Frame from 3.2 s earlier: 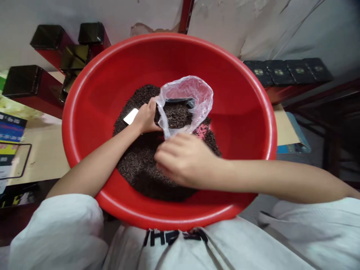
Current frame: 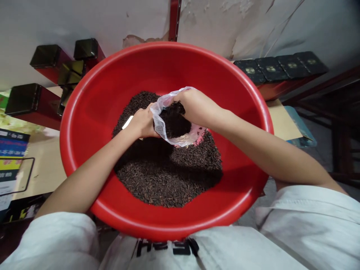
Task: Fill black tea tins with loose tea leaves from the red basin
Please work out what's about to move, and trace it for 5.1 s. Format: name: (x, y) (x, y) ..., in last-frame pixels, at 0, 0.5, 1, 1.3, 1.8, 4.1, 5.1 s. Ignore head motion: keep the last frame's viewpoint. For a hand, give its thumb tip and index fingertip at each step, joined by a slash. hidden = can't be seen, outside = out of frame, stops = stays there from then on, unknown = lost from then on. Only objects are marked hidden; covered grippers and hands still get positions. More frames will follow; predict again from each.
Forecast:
clear plastic liner bag: (175, 117) (177, 117) (180, 113) (171, 105) (180, 110) (168, 97) (171, 98)
right hand: (184, 108)/(167, 111) (183, 122)/(178, 118) (196, 111)/(204, 104) (204, 90)/(204, 104) (175, 127)/(178, 125) (203, 106)/(202, 80) (168, 116)/(169, 110)

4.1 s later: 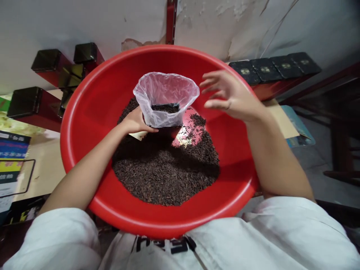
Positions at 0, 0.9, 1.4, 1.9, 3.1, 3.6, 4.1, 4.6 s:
clear plastic liner bag: (165, 98) (168, 99) (167, 113) (167, 101) (167, 99) (170, 101) (168, 102) (168, 113)
left hand: (159, 132)/(156, 108) (159, 124)/(154, 107) (158, 127)/(155, 119) (155, 116)/(147, 104) (184, 139)/(188, 135) (165, 119)/(163, 108) unknown
right hand: (198, 106)/(197, 82) (166, 116)/(167, 110) (168, 120)/(164, 112) (171, 109)/(171, 106) (179, 135)/(171, 120) (180, 114)/(187, 103) (187, 117)/(187, 107) (172, 116)/(168, 118)

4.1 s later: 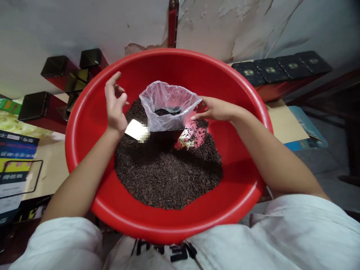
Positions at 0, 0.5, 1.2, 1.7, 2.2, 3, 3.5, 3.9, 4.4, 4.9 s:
clear plastic liner bag: (169, 105) (169, 116) (162, 116) (165, 118) (163, 118) (162, 117) (162, 119) (160, 119) (164, 120) (164, 120)
black tin lid with gold emblem: (137, 130) (137, 130) (137, 130) (137, 130) (137, 130) (137, 130) (137, 130) (137, 130) (137, 131) (120, 85)
right hand: (188, 119)/(188, 110) (173, 119)/(169, 121) (168, 122)/(167, 125) (170, 116)/(170, 118) (166, 119)/(160, 115) (165, 133)/(161, 115) (165, 135)/(162, 113) (162, 132)/(155, 121) (175, 109)/(173, 111) (181, 100)/(180, 99)

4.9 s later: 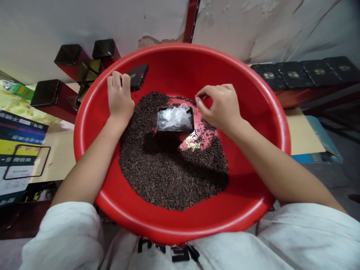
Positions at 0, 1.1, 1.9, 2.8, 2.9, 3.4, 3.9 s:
red and black tea tin: (174, 124) (173, 128) stops
black tin lid with gold emblem: (136, 77) (172, 119) (173, 117) (172, 119) (172, 120) (174, 124) (175, 119)
left hand: (130, 90)/(135, 83) (161, 107)/(165, 99) (166, 109)/(164, 107) (165, 108)/(167, 107) (165, 108)/(167, 107) (162, 102)/(160, 114) (166, 106)/(166, 110)
right hand: (196, 98)/(194, 97) (180, 137)/(176, 104) (180, 135)/(179, 104) (180, 136)/(178, 106) (179, 135)/(179, 106) (184, 101)/(180, 112) (178, 102)/(182, 115)

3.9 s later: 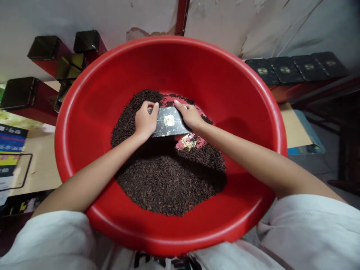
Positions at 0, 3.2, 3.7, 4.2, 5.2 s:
red and black tea tin: (170, 130) (323, 102) (324, 98) (347, 96) hidden
black tin lid with gold emblem: (170, 121) outside outside outside hidden
left hand: (160, 105)/(159, 110) (354, 111)/outside (356, 110)/outside outside (52, 144)/(56, 137)

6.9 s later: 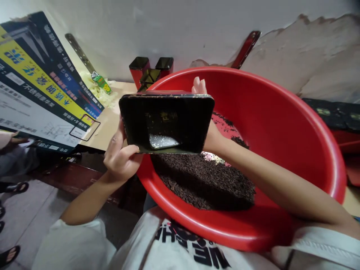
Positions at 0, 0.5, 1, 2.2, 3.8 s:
red and black tea tin: (166, 122) (211, 138) (206, 131) (200, 139) (212, 127)
black tin lid with gold emblem: (166, 127) (206, 140) (205, 131) (182, 131) hidden
clear plastic liner bag: hidden hidden hidden (200, 138) (208, 130)
left hand: (141, 142)/(141, 151) (198, 155)/(209, 148) (206, 146)/(210, 137) (191, 110)/(194, 113) (198, 121)/(199, 119)
right hand: (173, 142)/(191, 82) (208, 154)/(231, 118) (204, 148)/(221, 120) (207, 148)/(213, 126) (228, 128)/(226, 118)

